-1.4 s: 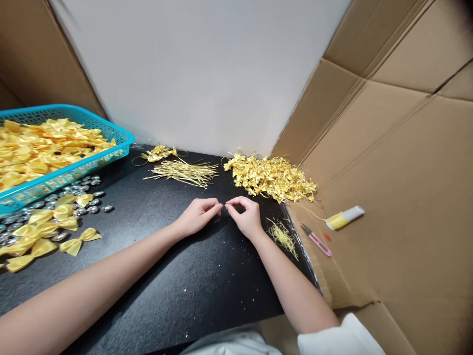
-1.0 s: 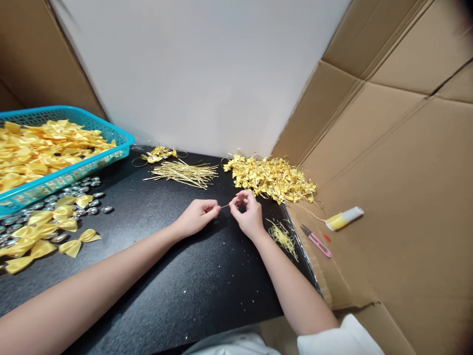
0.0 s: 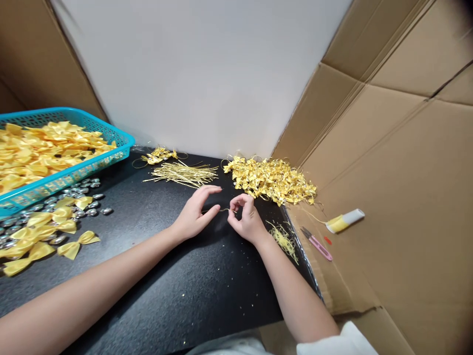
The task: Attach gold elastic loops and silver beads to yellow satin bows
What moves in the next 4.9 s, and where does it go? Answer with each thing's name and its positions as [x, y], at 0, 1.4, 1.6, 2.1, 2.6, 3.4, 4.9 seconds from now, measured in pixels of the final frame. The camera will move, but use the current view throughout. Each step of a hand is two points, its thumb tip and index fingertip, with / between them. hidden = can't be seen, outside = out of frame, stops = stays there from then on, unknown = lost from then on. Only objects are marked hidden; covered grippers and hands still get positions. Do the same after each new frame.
gold elastic cord: [225, 210] [225, 209] [225, 209] [224, 208] [223, 207] [226, 204] [276, 235]
left hand: [220, 206]/[223, 196] [224, 208]/[223, 213] [224, 208]/[222, 213] [224, 208]/[223, 213] [224, 208]/[223, 214] [222, 204]/[217, 212] [279, 233]/[267, 243]
right hand: [231, 212]/[235, 204] [230, 211]/[234, 205] [232, 210]/[235, 205] [226, 209]/[226, 212] [226, 208]/[225, 211] [229, 208]/[231, 204] [314, 237]/[313, 240]

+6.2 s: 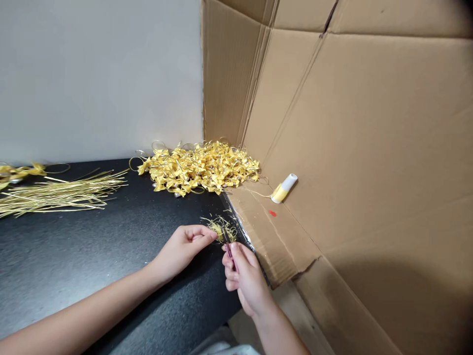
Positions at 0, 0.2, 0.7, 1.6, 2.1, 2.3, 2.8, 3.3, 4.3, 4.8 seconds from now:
pink thread snips: [228, 248] [228, 249] [259, 237] stops
yellow satin bow: outside outside outside outside outside outside outside [62, 264] [56, 273] [58, 274]
gold elastic cord: [219, 236] [219, 236] [215, 234] outside [89, 310] [74, 307] [69, 309] [80, 298] [85, 297] [87, 296]
left hand: [221, 233]/[215, 247] [221, 234]/[216, 247] [218, 233]/[214, 245] outside outside outside outside [66, 266]/[63, 269] [47, 287]/[81, 256] [47, 290]/[81, 258]
right hand: [233, 240]/[224, 250] [231, 241]/[224, 252] [257, 235]/[254, 236] [90, 252]/[103, 261] [64, 245]/[96, 239] [81, 250]/[108, 251] [67, 276]/[92, 275] [95, 260]/[100, 271] [97, 273]/[95, 286] [96, 274]/[96, 285]

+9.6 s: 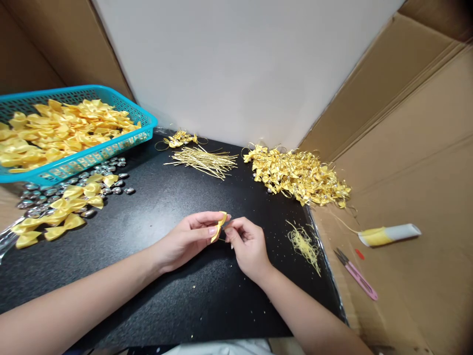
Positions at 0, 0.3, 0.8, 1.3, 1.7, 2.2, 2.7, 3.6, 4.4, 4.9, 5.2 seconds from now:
gold elastic cord: [222, 240] [224, 239] [224, 239] [224, 240] [225, 239] [238, 221] [248, 219] [225, 225] [224, 235] [218, 237] [216, 239]
left hand: [219, 231]/[223, 218] [218, 231]/[224, 216] [220, 231]/[226, 219] [223, 230]/[226, 217] [226, 232]/[230, 215] [226, 232]/[230, 216] [224, 226]/[227, 212] [186, 200]/[187, 198] [221, 230]/[215, 222] [219, 227]/[217, 233] [216, 224]/[216, 231]
right hand: [226, 228]/[225, 237] [225, 228]/[224, 236] [224, 229]/[224, 238] [228, 227]/[226, 229] [228, 226]/[225, 224] [254, 218]/[249, 223] [301, 202]/[295, 207] [226, 224]/[224, 222] [222, 230]/[230, 227] [215, 233]/[214, 230] [214, 234]/[209, 236]

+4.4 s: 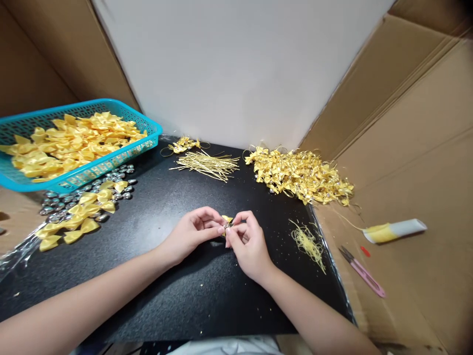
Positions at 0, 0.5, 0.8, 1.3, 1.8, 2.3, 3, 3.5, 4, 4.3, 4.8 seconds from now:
gold elastic cord: [228, 235] [223, 237] [221, 238] [215, 245] [238, 227] [241, 232] [227, 231] [227, 232] [226, 232] [225, 233] [227, 240]
silver bead: [224, 228] [222, 228] [220, 231] [216, 250] [232, 228] [226, 229] [227, 230] [227, 230] stops
left hand: [226, 229]/[220, 223] [224, 227]/[222, 233] [221, 224]/[221, 231] [221, 223]/[224, 226] [224, 229]/[228, 220] [226, 225]/[226, 226] [228, 226]/[222, 228] [225, 228]/[220, 233] [219, 232]/[221, 238] [219, 228]/[219, 232] [225, 225]/[222, 229]
right hand: [226, 229]/[234, 226] [220, 232]/[219, 230] [219, 234]/[214, 236] [223, 231]/[219, 238] [261, 216]/[254, 220] [251, 224]/[252, 243] [232, 230]/[239, 243] [232, 232]/[234, 245] [233, 233]/[228, 245] [232, 229]/[228, 242] [234, 231]/[234, 244]

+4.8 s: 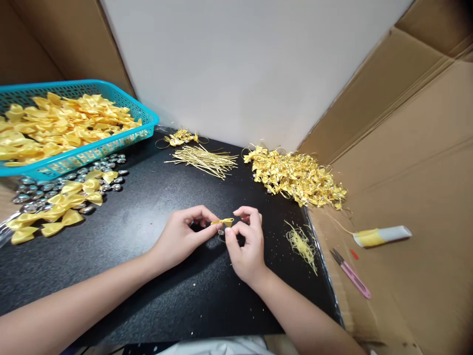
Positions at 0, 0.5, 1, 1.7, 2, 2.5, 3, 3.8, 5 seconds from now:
yellow satin bow: [223, 222] [224, 224] [226, 225] [224, 225] [226, 227] [227, 227] [226, 233] [210, 228] [226, 245]
gold elastic cord: [222, 239] [221, 243] [221, 240] [222, 236] [226, 238] [256, 213] [255, 211] [238, 216] [244, 218]
silver bead: [221, 232] [220, 234] [220, 235] [219, 236] [220, 237] [229, 232] [226, 236] [211, 222] hidden
left hand: [222, 224]/[218, 228] [222, 226]/[218, 230] [220, 230]/[220, 234] [218, 226]/[219, 228] [218, 229]/[222, 232] [221, 227]/[222, 232] [228, 231]/[230, 235] [210, 216]/[214, 228] [223, 246]/[221, 252]
right hand: [230, 230]/[230, 244] [229, 230]/[231, 246] [229, 230]/[228, 245] [221, 232]/[223, 225] [225, 224]/[222, 225] [290, 196]/[287, 200] [293, 190]/[294, 192] [273, 194]/[273, 197] [262, 195]/[261, 196]

